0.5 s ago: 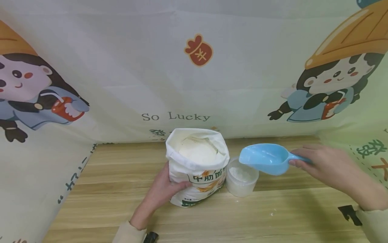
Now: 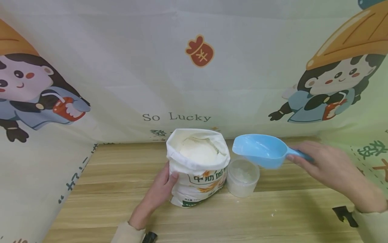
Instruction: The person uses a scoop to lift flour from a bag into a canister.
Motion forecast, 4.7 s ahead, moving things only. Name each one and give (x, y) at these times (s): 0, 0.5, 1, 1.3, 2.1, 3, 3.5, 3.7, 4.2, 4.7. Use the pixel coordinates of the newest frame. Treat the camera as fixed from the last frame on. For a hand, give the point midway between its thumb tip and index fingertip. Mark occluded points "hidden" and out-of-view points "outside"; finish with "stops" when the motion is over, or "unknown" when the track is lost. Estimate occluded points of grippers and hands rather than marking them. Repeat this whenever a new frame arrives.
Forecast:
blue plastic scoop: (266, 151) (242, 144) (224, 144) (218, 146) (212, 151) (206, 153) (204, 153) stops
right hand: (275, 153) (253, 146) (235, 142) (229, 142) (220, 144) (211, 149) (209, 152) (208, 152) (210, 153) (211, 151)

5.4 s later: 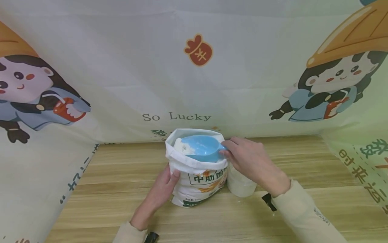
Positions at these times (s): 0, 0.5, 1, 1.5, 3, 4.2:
blue plastic scoop: (206, 148) (208, 146) (212, 145) (219, 141) (267, 143) (279, 167)
right hand: (215, 148) (220, 148) (224, 146) (231, 145) (276, 149) (286, 166)

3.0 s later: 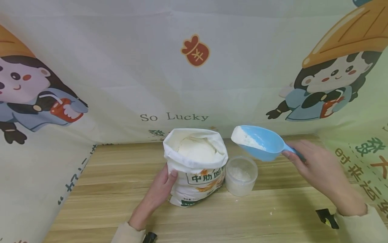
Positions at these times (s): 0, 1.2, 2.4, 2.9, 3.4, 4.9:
blue plastic scoop: (264, 142) (276, 166) (273, 164) (269, 162) (267, 161) (256, 159)
right hand: (272, 148) (283, 165) (280, 161) (274, 159) (270, 155) (266, 152)

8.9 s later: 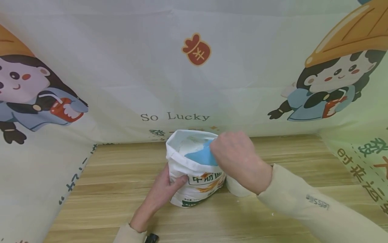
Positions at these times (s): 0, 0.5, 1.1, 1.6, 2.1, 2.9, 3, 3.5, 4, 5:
blue plastic scoop: (204, 154) (201, 152) (200, 151) (199, 149) (199, 149) (200, 147) (201, 146) (206, 143) (212, 140) (238, 139)
right hand: (219, 150) (216, 149) (208, 149) (209, 151) (210, 152) (211, 150) (212, 150) (218, 150) (225, 149) (250, 150)

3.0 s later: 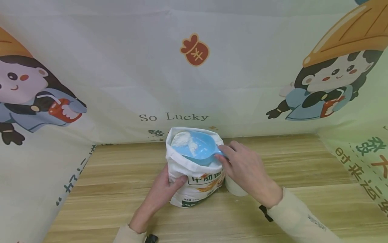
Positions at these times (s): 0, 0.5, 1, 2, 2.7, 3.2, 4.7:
blue plastic scoop: (199, 146) (205, 143) (211, 140) (236, 139) (265, 149) (273, 157) (270, 166)
right hand: (211, 150) (217, 150) (224, 149) (249, 149) (276, 158) (281, 160) (273, 162)

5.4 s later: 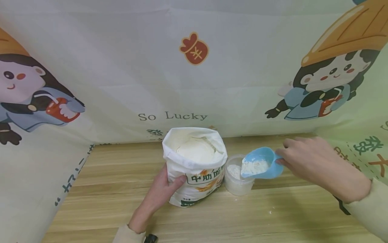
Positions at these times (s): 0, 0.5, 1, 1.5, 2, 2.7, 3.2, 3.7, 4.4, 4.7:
blue plastic scoop: (265, 163) (261, 163) (260, 161) (260, 159) (264, 161) (265, 144) (250, 140) (233, 141) (219, 145) (217, 147)
right hand: (269, 159) (265, 157) (267, 153) (271, 151) (271, 158) (279, 145) (265, 142) (247, 138) (229, 141) (232, 142)

